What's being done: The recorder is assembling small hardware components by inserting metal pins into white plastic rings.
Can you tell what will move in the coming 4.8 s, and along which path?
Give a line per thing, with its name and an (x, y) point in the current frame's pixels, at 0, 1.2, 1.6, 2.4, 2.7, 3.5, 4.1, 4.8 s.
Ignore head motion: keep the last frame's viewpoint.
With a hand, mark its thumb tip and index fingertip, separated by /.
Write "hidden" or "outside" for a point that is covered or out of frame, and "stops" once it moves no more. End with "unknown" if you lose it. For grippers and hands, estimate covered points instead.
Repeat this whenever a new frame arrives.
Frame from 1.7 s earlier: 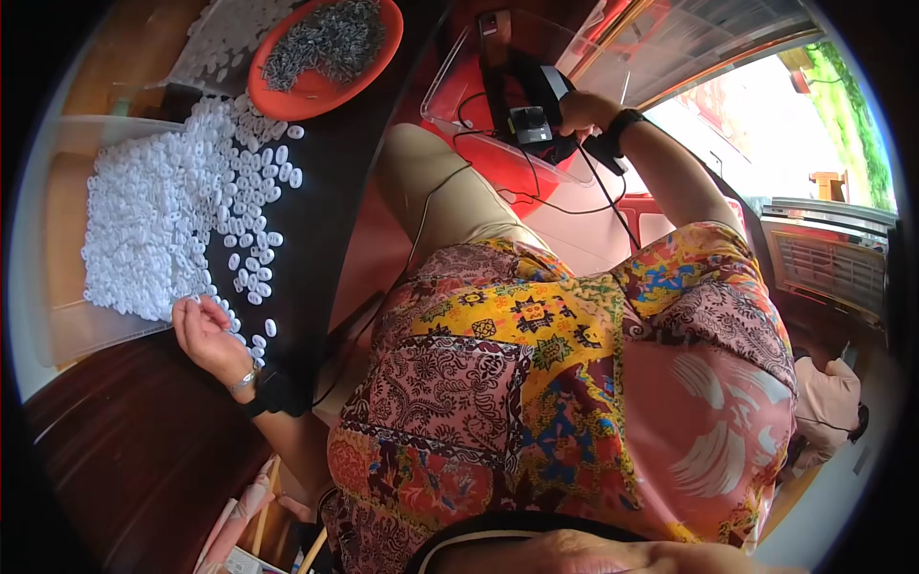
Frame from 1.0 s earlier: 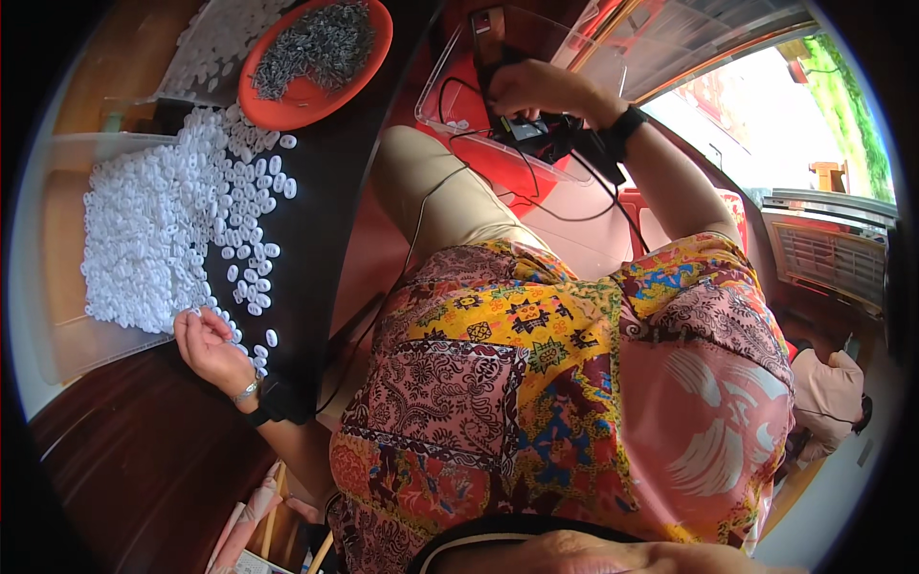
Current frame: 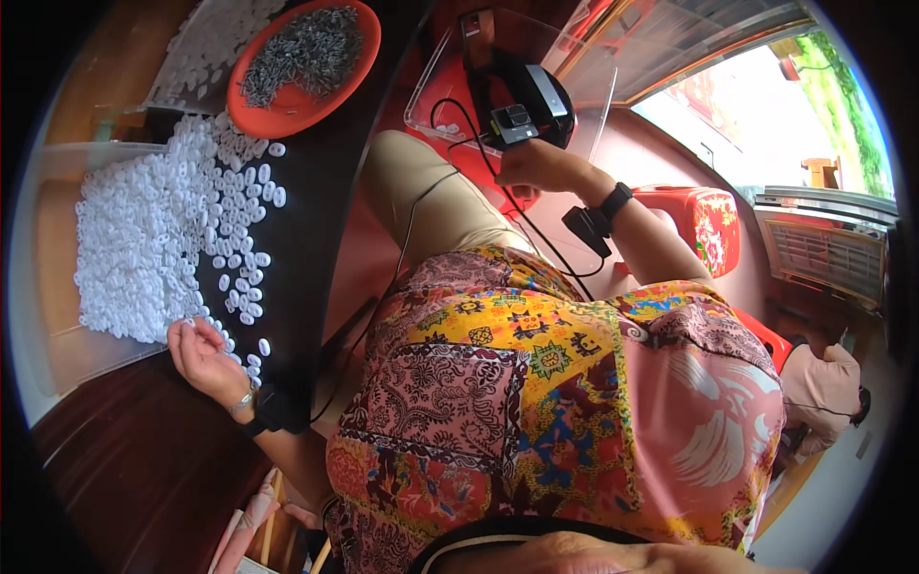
orange plate of metal pins: (304, 66) (304, 66) (304, 66) (304, 66) (304, 66) (304, 66) (304, 66) (252, 107)
white oval plastic ring: (188, 323) (189, 321) (188, 320) (167, 312) (178, 291) (175, 295) (184, 277) (192, 265)
black headset device: (528, 103) (469, 98) stops
clear plastic bin: (505, 95) (487, 93) (477, 100) stops
left hand: (182, 326)/(188, 320) (183, 324)/(190, 321) (182, 323)/(191, 322) (161, 317)/(173, 314) (174, 296)/(183, 292) (170, 299)/(182, 298) (179, 280)/(190, 279) (186, 267)/(196, 267)
right hand: (500, 182)/(515, 190) (544, 117)/(539, 121) (565, 68)/(583, 61) (205, 199)/(201, 193) (202, 215)/(200, 212) (187, 226)/(186, 215) outside (332, 27)/(335, 17)

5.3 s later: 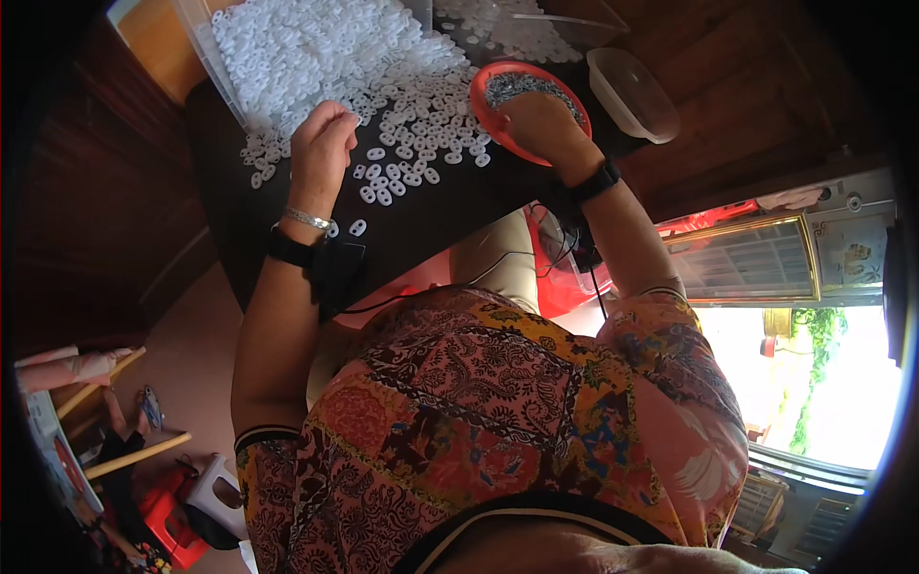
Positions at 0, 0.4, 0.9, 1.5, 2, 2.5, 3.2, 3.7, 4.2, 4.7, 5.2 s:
orange plate of metal pins: (528, 110) (545, 108) (549, 117) stops
white oval plastic ring: (356, 119) (356, 118) (357, 118) (361, 117) (378, 119) (383, 125) (384, 127) (377, 122) (355, 120) (369, 121) (368, 124)
left hand: (351, 112)/(356, 125) (354, 114)/(357, 125) (353, 114)/(357, 125) (357, 113)/(360, 124) (378, 121)/(379, 134) (381, 127)/(383, 141) (380, 131)/(384, 144) (378, 129)/(380, 135) (352, 117)/(356, 125) (362, 123)/(367, 135) (363, 123)/(369, 134)
right hand: (514, 119)/(510, 119) (524, 114)/(525, 109) (528, 105)/(528, 102) (505, 99)/(503, 90) (412, 102)/(404, 106) (398, 110)/(393, 117) (389, 122)/(390, 127) (401, 120)/(400, 121) (409, 181)/(410, 171) (404, 120)/(394, 125) (398, 115)/(382, 115)

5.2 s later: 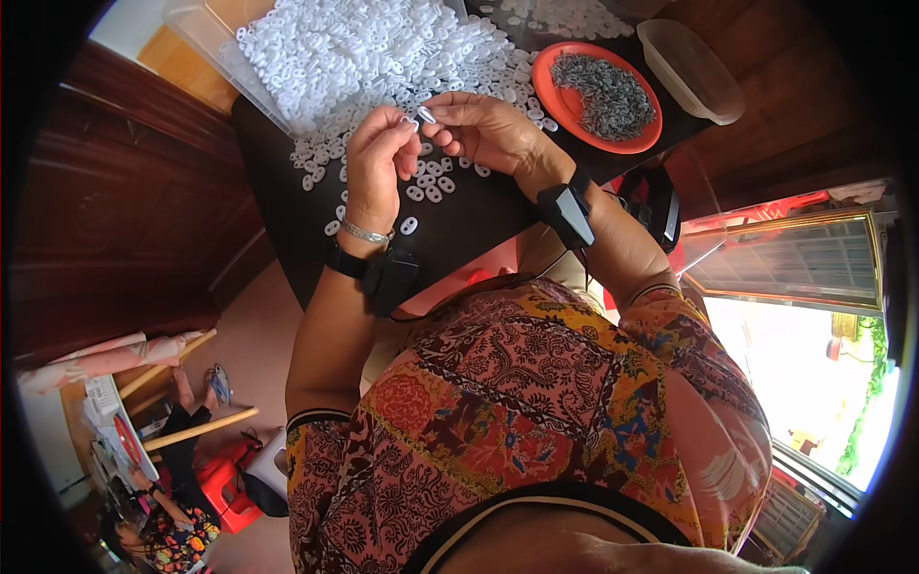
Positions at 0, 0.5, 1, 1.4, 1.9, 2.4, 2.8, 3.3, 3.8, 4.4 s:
white oval plastic ring: (425, 115) (420, 108) (409, 128) (423, 109) (415, 116) (413, 116) (410, 123) (412, 129) stops
left hand: (405, 121)/(413, 131) (402, 129)/(410, 138) (386, 125)/(397, 131) (401, 128)/(405, 141) (405, 134)/(406, 141) (406, 133)/(407, 141) (399, 128)/(407, 140) (401, 125)/(409, 139) stops
right hand: (439, 109)/(424, 110) (431, 115)/(420, 102) (418, 133)/(406, 125) (434, 107)/(423, 101) (429, 118)/(416, 113) (427, 119)/(415, 113) (412, 147)/(412, 119) (413, 155)/(408, 125) (415, 147)/(405, 116) (411, 151)/(403, 119)

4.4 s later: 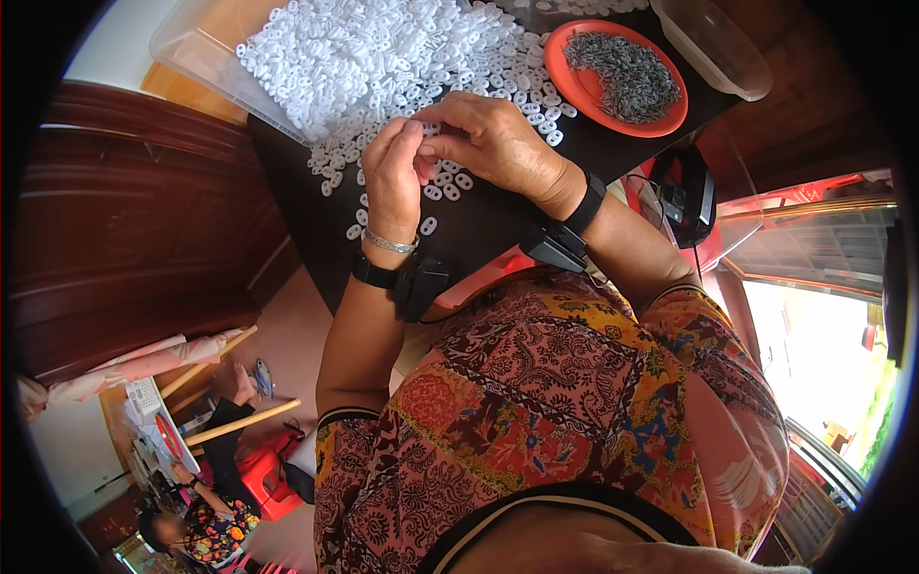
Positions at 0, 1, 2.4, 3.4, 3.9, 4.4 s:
white oval plastic ring: (424, 128) hidden (420, 107) (422, 107) (415, 109) (423, 111)
left hand: (411, 121)/(430, 138) (400, 123)/(419, 143) (414, 105)/(425, 121) (422, 111)/(431, 121) (414, 109)/(422, 119) (420, 109)/(430, 122)
right hand: (429, 150)/(417, 119) (429, 144)/(426, 129) (488, 92)/(486, 88) (430, 110)/(429, 101) (556, 56)/(557, 51) (577, 62)/(578, 59)

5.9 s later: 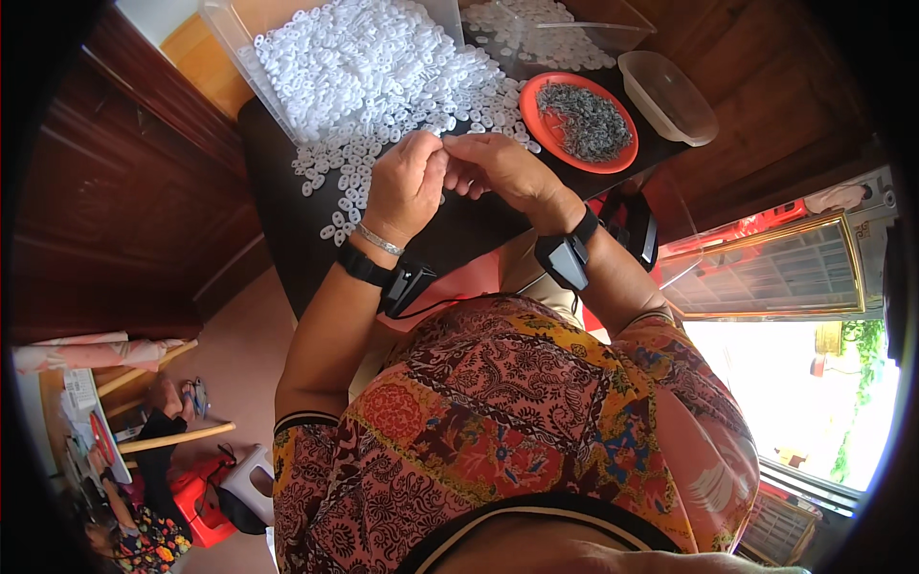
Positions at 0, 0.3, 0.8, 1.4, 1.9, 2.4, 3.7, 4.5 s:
white oval plastic ring: (439, 142) (436, 138) (433, 140) (436, 143) hidden hidden (418, 142) (420, 142)
left hand: (442, 151)/(440, 150) (441, 148)/(439, 137) (433, 144)/(434, 151) (424, 138)/(436, 161) (446, 146)/(450, 158) (451, 152)/(454, 163) (414, 140)/(417, 154) (417, 140)/(419, 154)
right hand: (449, 142)/(445, 166) (455, 140)/(450, 155) (449, 151)/(449, 154) (446, 151)/(447, 143) (463, 149)/(461, 144) (462, 148)/(464, 152) (562, 120)/(562, 120) (563, 123)/(561, 122)

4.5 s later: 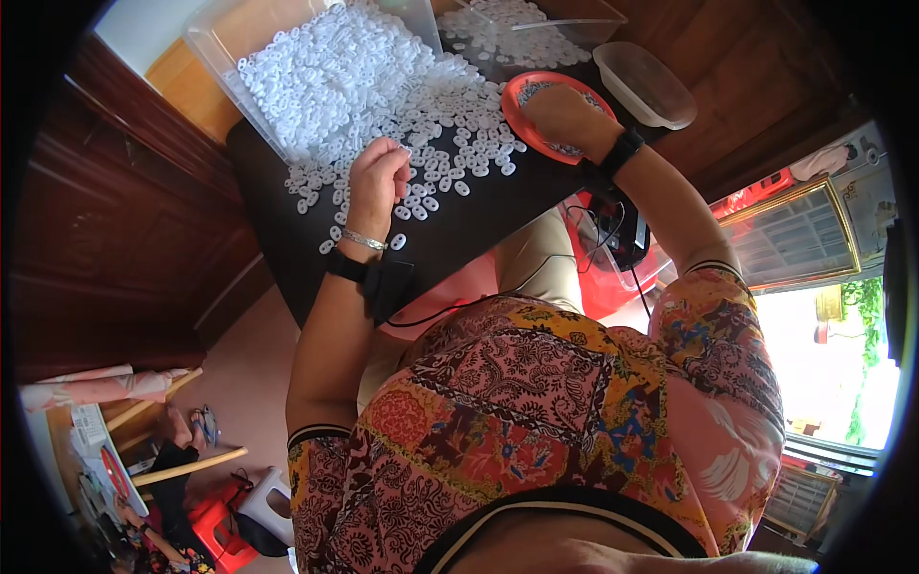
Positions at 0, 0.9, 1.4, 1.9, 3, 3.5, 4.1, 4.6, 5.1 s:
white oval plastic ring: (405, 149) (398, 147) (398, 147) (387, 138) (379, 140) (384, 139) (348, 133) (374, 136) (367, 130)
left hand: (402, 148)/(405, 161) (397, 147)/(400, 156) (394, 145)/(398, 155) (382, 137)/(390, 149) (378, 140)/(384, 153) (385, 140)/(393, 151) (348, 133)/(354, 140) (362, 133)/(375, 140) (355, 129)/(367, 135)
right hand: (543, 119)/(541, 118) (538, 115)/(536, 110) (528, 108)/(529, 104) (437, 89)/(435, 93) (379, 129)/(384, 139) (384, 135)/(387, 141) (414, 171)/(411, 162) (387, 120)/(387, 121) (388, 124)/(387, 128)

